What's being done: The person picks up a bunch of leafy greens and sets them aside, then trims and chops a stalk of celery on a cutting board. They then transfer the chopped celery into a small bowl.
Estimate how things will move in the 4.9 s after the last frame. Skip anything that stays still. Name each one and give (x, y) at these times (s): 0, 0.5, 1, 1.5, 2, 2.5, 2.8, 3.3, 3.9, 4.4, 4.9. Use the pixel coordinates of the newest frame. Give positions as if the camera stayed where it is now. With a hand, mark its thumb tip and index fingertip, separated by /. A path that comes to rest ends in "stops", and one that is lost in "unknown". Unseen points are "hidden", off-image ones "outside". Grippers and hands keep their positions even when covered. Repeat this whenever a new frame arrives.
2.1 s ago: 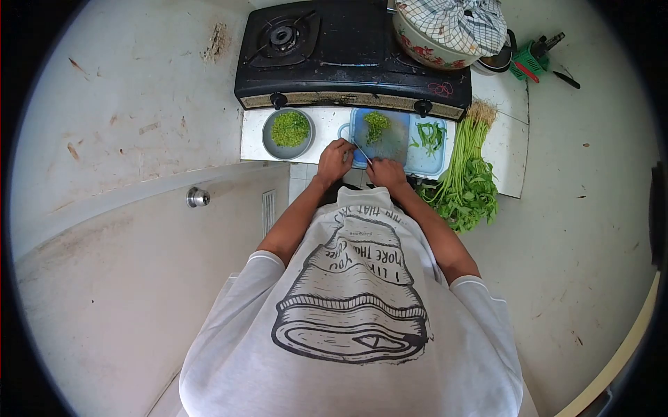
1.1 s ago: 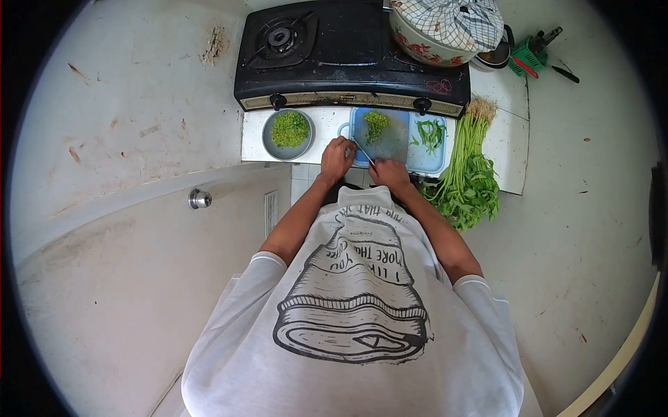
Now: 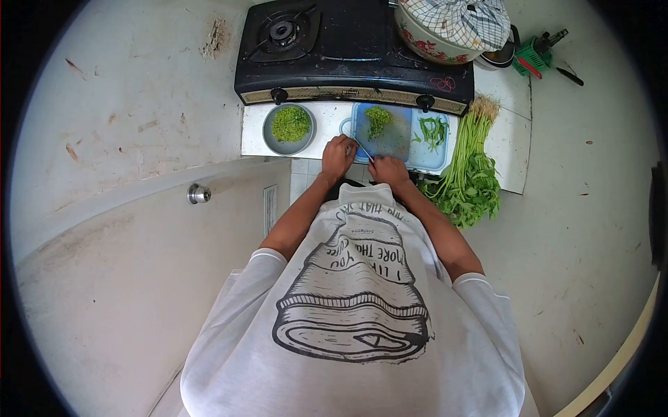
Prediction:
kitchen knife with red handle: (367, 154) (373, 147) (372, 153) (373, 148) (372, 150) (372, 151) (372, 154) (372, 149) (371, 150) (378, 138) (385, 137)
left hand: (354, 148)/(354, 146) (359, 141)/(359, 140) (360, 142)/(352, 139) (360, 142)/(353, 138) (359, 142)/(353, 139) (358, 142)/(353, 138) (358, 142)/(353, 139) (359, 142)/(352, 143) (358, 142)/(352, 143) (358, 138)/(356, 124) (369, 139)/(381, 122)
right hand: (371, 165)/(379, 167) (376, 161)/(385, 164) (374, 164)/(383, 165) (375, 162)/(383, 163) (374, 162)/(383, 165) (376, 161)/(384, 163) (376, 164)/(384, 165) (377, 163)/(385, 164) (375, 162)/(383, 164) (381, 150)/(391, 153) (390, 150)/(399, 148)

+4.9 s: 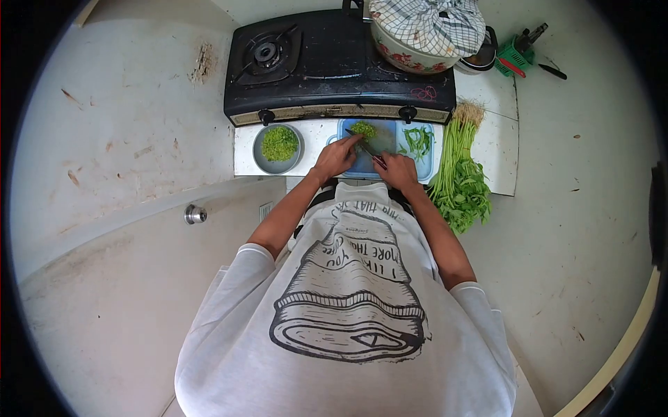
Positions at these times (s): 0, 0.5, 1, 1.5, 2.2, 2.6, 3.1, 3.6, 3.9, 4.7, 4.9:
kitchen knife with red handle: (369, 151) (380, 149) (384, 160) (383, 143) (373, 148) (373, 154) (383, 185) (431, 197) (438, 208) (446, 209) (447, 208)
left hand: (354, 155)/(364, 137) (353, 156)/(363, 135) (346, 167)/(341, 146) (344, 171)/(339, 153) (338, 153)/(348, 135) (344, 148)/(357, 133) (366, 137)/(375, 131) (414, 149)/(423, 149) (415, 147)/(420, 148) (421, 154)/(424, 153) (421, 150)/(424, 151)
right hand: (375, 164)/(384, 161) (387, 161)/(395, 158) (397, 163)/(402, 159) (388, 147)/(394, 143) (382, 156)/(389, 150) (377, 168)/(386, 165) (384, 198)/(392, 200) (426, 213)/(428, 215) (433, 217)/(434, 219) (442, 215)/(442, 216) (443, 214)/(443, 216)

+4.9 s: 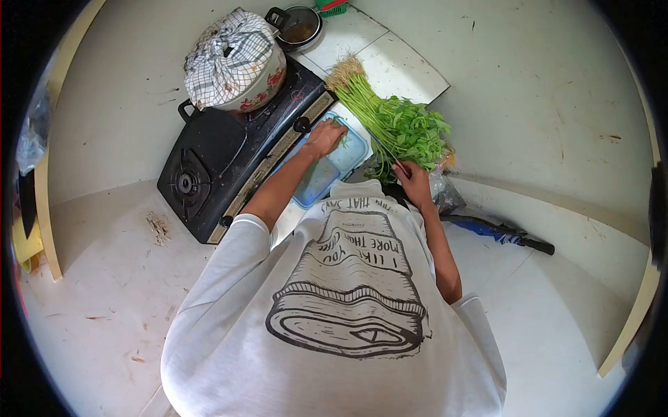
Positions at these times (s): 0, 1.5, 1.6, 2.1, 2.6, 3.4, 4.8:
kitchen knife with red handle: (395, 158) (368, 125) (360, 117) (329, 117) (315, 158) (284, 169) (307, 188)
leafy celery sprig: (341, 131) (322, 137) (324, 141) (331, 151) (322, 189) (296, 203) (292, 192)
left hand: (338, 138)/(342, 136) (315, 129)/(319, 126) (320, 133)/(323, 130) (334, 152)/(334, 147) (326, 183)/(326, 179) (298, 194)/(299, 190) (295, 200)/(293, 191)
right hand: (395, 167)/(400, 166) (371, 145)/(378, 148) (361, 140)/(368, 143) (337, 139)/(338, 137) (330, 171)/(335, 168) (297, 183)/(301, 178) (320, 194)/(327, 187)

